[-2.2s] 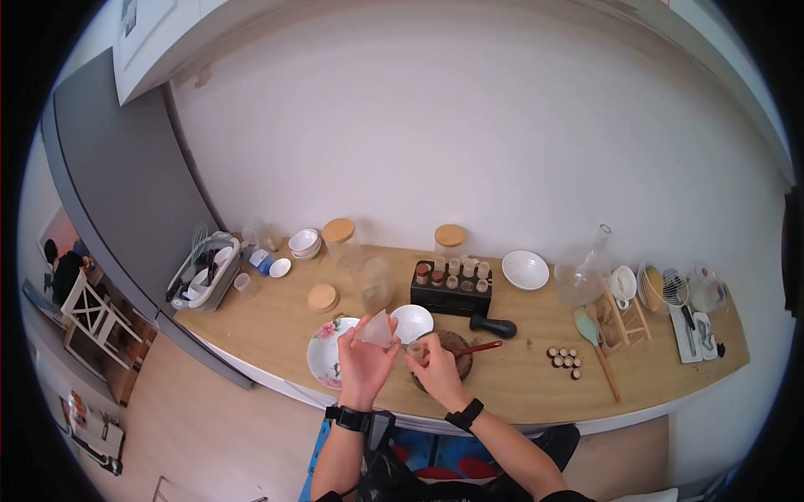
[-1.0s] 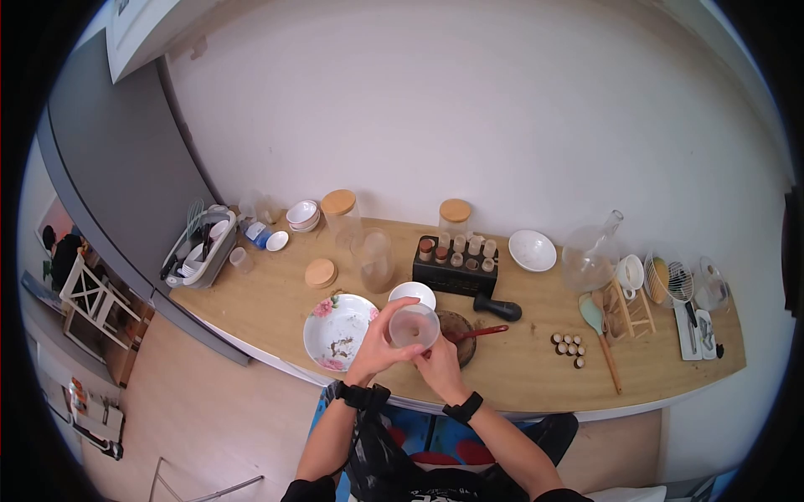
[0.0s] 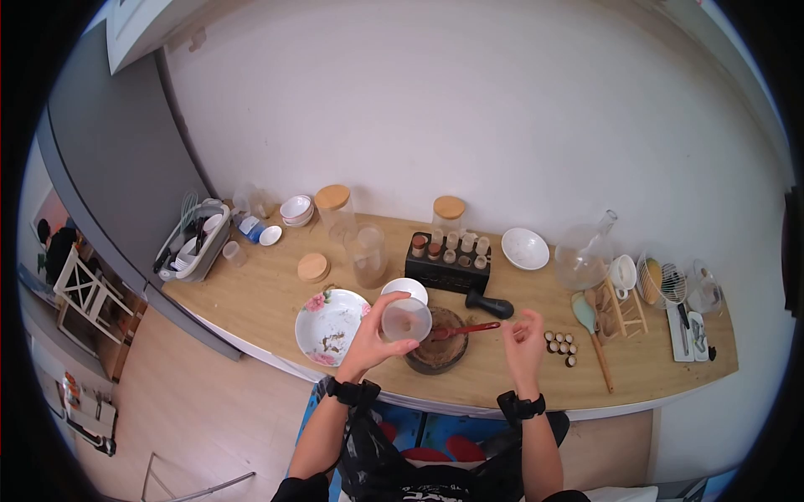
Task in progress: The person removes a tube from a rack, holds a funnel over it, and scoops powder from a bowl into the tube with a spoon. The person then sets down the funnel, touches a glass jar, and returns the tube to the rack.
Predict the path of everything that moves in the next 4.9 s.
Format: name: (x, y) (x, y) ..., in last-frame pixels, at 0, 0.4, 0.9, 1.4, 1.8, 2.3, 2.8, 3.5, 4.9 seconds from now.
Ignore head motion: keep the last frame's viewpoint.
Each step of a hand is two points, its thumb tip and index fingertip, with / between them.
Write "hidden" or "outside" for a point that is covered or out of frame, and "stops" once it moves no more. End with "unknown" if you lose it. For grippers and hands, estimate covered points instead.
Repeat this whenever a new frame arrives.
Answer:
red spoon: (466, 329) (457, 330) (465, 322) (464, 327) (481, 314) (444, 302) (438, 320) (465, 334) (439, 308)
right hand: (509, 323)/(522, 312) (478, 322)/(477, 320) (480, 325)/(478, 320) (482, 319)/(477, 320) (514, 299)/(504, 305) (489, 290)/(479, 287) (470, 323)/(460, 314) (478, 327)/(478, 325) (486, 306)/(479, 299)

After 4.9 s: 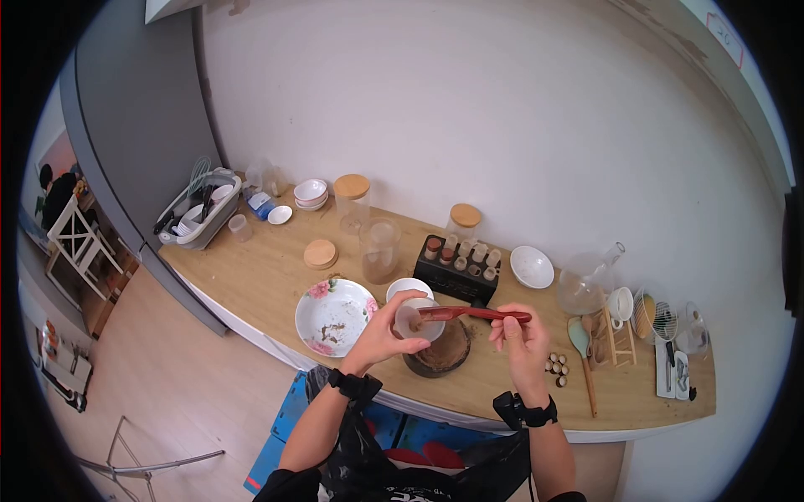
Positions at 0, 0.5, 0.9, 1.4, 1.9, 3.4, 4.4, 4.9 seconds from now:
red spoon: (471, 312) (504, 317) (473, 334) (490, 332) (506, 303) (482, 349) (484, 324) (502, 330)
right hand: (507, 317)/(500, 309) (532, 324)/(527, 317) (480, 332)/(474, 329) (510, 322)/(501, 325) (527, 291)/(513, 289) (496, 334)/(489, 338) (507, 311)/(499, 304) (516, 322)/(510, 321)

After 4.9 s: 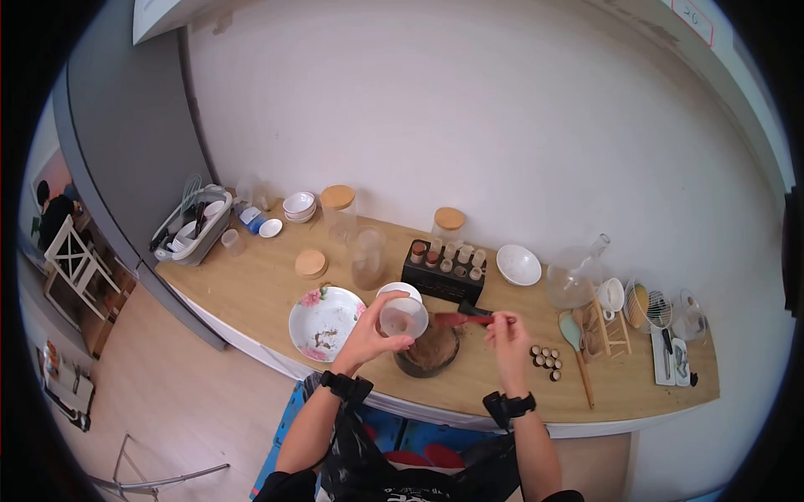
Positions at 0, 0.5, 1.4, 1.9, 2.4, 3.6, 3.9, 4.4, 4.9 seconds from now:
translucent plastic funnel: (403, 319) (402, 320) (353, 312) (345, 324) stops
clear tube: hidden hidden (433, 337) (440, 339) (438, 327) (427, 308) (430, 313) (414, 322) (331, 261)
red spoon: (472, 320) (471, 341) stops
left hand: (413, 341)/(408, 299) (413, 340)/(407, 296) (370, 326)/(346, 294) (356, 350)/(342, 311) (353, 346)/(334, 305) (366, 376)/(359, 369) (381, 366)/(372, 352) (418, 340)/(423, 326) (324, 257)/(331, 248)
right hand: (499, 317)/(494, 316) (448, 364)/(469, 350) (415, 342)/(428, 343) (423, 345)/(434, 341) (423, 332)/(434, 332) (415, 318)/(431, 317) (416, 325)/(434, 324) (442, 337)/(448, 317) (505, 359)/(504, 360)

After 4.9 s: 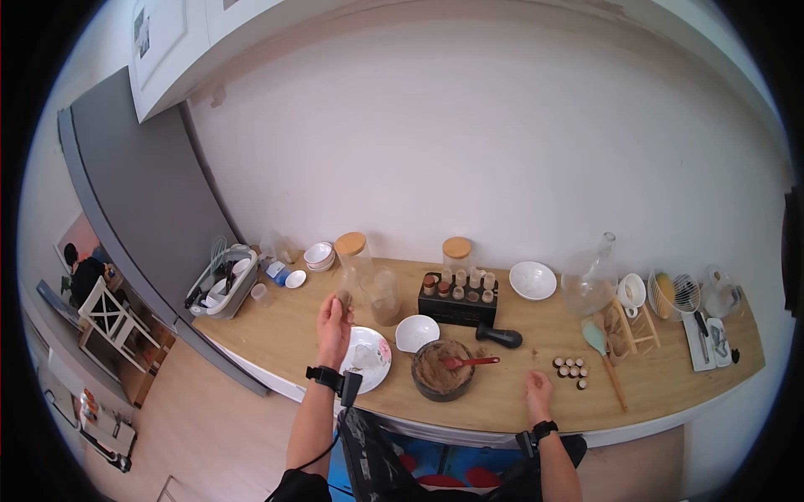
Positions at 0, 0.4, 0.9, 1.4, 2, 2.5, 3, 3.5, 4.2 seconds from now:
clear tube: (343, 302) (347, 274) (353, 270) (359, 262) (362, 262) (354, 263) (358, 257) (352, 260) (416, 306)
left hand: (336, 300)/(342, 291) (351, 278)/(336, 269) (363, 275)/(349, 261) (372, 269)/(359, 256) (374, 263)/(361, 252) (362, 267)/(352, 260) (370, 259)/(358, 251) (365, 259)/(355, 248) (387, 315)/(392, 315)
right hand: (528, 375)/(527, 375) (528, 378)/(528, 379) (527, 381)/(525, 381) (527, 380)/(525, 381) (524, 381)/(523, 383) (521, 386)/(520, 387) (525, 384)/(523, 386) (525, 382)/(523, 383) (414, 315)/(423, 288)

